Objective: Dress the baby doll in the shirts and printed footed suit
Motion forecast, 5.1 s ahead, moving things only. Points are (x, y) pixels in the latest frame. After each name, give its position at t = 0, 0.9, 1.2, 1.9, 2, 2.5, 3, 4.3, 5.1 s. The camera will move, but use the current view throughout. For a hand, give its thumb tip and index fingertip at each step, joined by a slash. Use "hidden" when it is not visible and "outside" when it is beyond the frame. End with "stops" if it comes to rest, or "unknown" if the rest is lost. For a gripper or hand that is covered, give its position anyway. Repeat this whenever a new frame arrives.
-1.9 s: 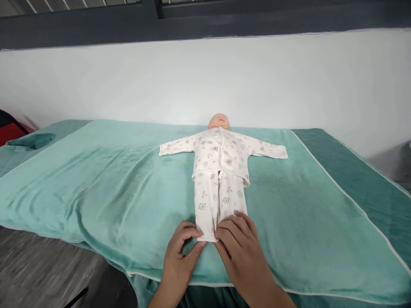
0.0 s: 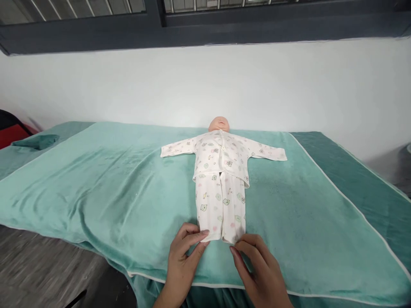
printed baby shirt: (222, 153) (223, 153) (221, 153) (221, 153) (221, 152) (221, 149) (221, 149) (220, 145) (220, 142)
left hand: (204, 240)/(209, 233) (191, 178)/(195, 175) (194, 157)/(195, 156) (206, 156)/(204, 150) (206, 155)/(205, 149) (205, 153)/(205, 149) (199, 155)/(200, 156) (194, 153)/(193, 155) (196, 154)/(194, 155)
right hand: (238, 249)/(234, 249) (251, 180)/(249, 183) (243, 176)/(241, 179) (240, 159)/(241, 166) (240, 158)/(241, 164) (241, 158)/(239, 162) (241, 163)/(243, 163) (223, 139)/(228, 139) (223, 140)/(221, 144)

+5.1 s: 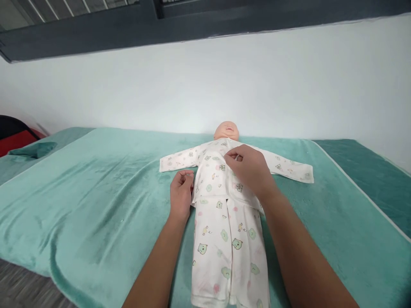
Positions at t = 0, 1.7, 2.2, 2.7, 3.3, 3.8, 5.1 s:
printed baby shirt: (224, 171) (233, 193) (233, 193) (233, 193) (233, 193) (233, 193) (230, 168)
bundle of white printed baby clothes: hidden outside outside (111, 276) (252, 262) (335, 254) (342, 230)
right hand: (229, 157)/(226, 163) (266, 161)/(269, 158) (330, 177)/(334, 173) (292, 220)/(276, 189) (251, 264)/(259, 197) (342, 218)/(340, 201) (236, 147)/(231, 143)

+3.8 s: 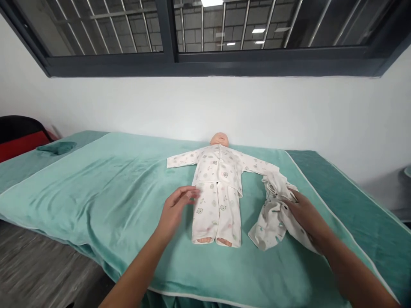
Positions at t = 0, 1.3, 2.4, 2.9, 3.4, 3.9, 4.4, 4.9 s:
bundle of white printed baby clothes: (279, 214) (283, 199) stops
left hand: (190, 190)/(195, 188) (216, 148)/(223, 145) (216, 149)/(223, 145) (216, 149)/(224, 146) (217, 149)/(222, 148) (219, 154)/(221, 152) (216, 153)/(222, 150) (215, 153)/(224, 151)
right hand: (284, 193)/(286, 185) (225, 150)/(222, 148) (224, 150)/(223, 144) (224, 150)/(224, 145) (225, 151)/(224, 145) (226, 156)/(223, 154) stops

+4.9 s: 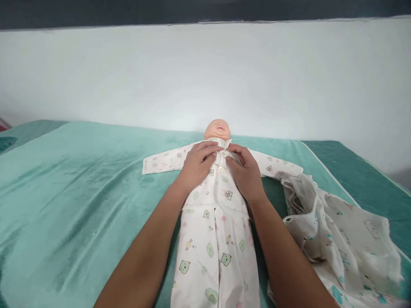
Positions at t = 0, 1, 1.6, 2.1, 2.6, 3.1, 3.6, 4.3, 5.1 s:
printed baby shirt: (217, 177) (217, 178) (217, 180) (216, 180) (216, 181) (216, 182) (215, 180) (201, 177) (181, 177)
left hand: (213, 153)/(226, 149) (210, 155)/(223, 155) (223, 169)/(220, 172) (223, 168)/(218, 174) (219, 172)/(218, 175) (224, 170)/(226, 170) (215, 163)/(204, 169) (193, 157)/(188, 156) (168, 156)/(174, 151)
right hand: (229, 157)/(227, 149) (230, 156)/(229, 155) (227, 153)/(224, 169) (222, 157)/(220, 171) (220, 160)/(220, 175) (225, 155)/(224, 153) (232, 165)/(228, 146) (239, 164)/(229, 154) (266, 157)/(264, 151)

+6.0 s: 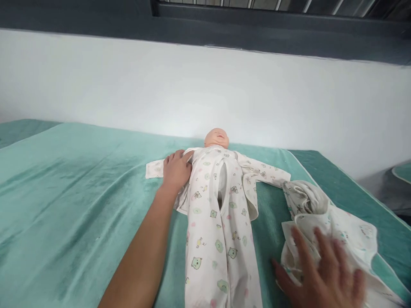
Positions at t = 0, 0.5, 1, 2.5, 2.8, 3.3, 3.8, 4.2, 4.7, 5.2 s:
baby doll: (217, 139) (217, 139) (217, 139) (216, 140) (227, 138) (227, 139) (219, 142) (220, 143) (225, 144) (224, 144)
printed baby shirt: (249, 184) (249, 184) (249, 184) (184, 185) (189, 184) (191, 186) (187, 187) (187, 187) (256, 181) (259, 192)
printed baby pants: (219, 228) (219, 228) (219, 228) (222, 232) (233, 225) (237, 223) (231, 225) (228, 218) (232, 224) (228, 235)
bundle of white printed baby clothes: (324, 231) (316, 218) (310, 199) (321, 211) stops
left hand: (187, 162)/(193, 151) (188, 162)/(193, 152) (185, 159)/(189, 150) (175, 157)/(176, 151) (170, 158)/(173, 151) (173, 165)/(180, 155) (173, 162)/(176, 157) (173, 163)/(176, 159) (201, 165)/(209, 155) (249, 172)/(250, 170)
right hand: (280, 255)/(298, 228) (315, 227)/(309, 206) (309, 214)/(312, 192) (184, 162)/(181, 161) (195, 157)/(199, 158) (196, 155)/(196, 154) (187, 161)/(183, 155) (241, 157)/(233, 152) (261, 170)/(252, 157) (260, 166)/(255, 160)

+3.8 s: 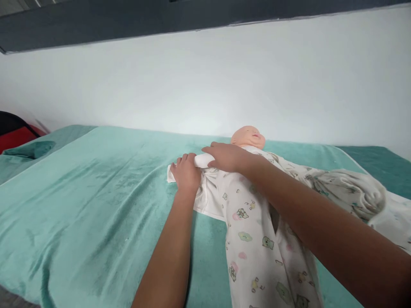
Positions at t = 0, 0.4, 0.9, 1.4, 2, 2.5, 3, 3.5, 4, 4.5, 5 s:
baby doll: (248, 141) (249, 142) (254, 144) (252, 143) (246, 142) (232, 136) (233, 138) (247, 144) (244, 150) stops
printed baby shirt: (211, 192) (210, 192) (297, 189) (302, 203) (298, 198) (294, 194) (306, 195) (305, 209) stops
printed baby pants: (266, 244) (261, 236) (254, 237) (246, 248) (239, 247) (232, 244) (230, 242) (243, 246) (245, 238) (248, 243) (248, 247)
left hand: (194, 163)/(197, 158) (194, 165)/(197, 160) (228, 170)/(236, 157) (287, 177)/(287, 174) (275, 177)/(276, 173) (264, 159)/(268, 154) (265, 159)/(270, 154) (292, 164)/(290, 158) (234, 161)/(230, 155) (242, 167)/(238, 169) (238, 168)/(230, 169)
right hand: (210, 163)/(205, 156) (278, 160)/(266, 152) (303, 176)/(290, 158) (301, 169)/(293, 162) (301, 170)/(293, 164) (312, 167)/(302, 163) (324, 167)/(328, 155) (332, 168)/(328, 154) (265, 168)/(258, 157) (260, 176)/(260, 162) (261, 176)/(275, 184)

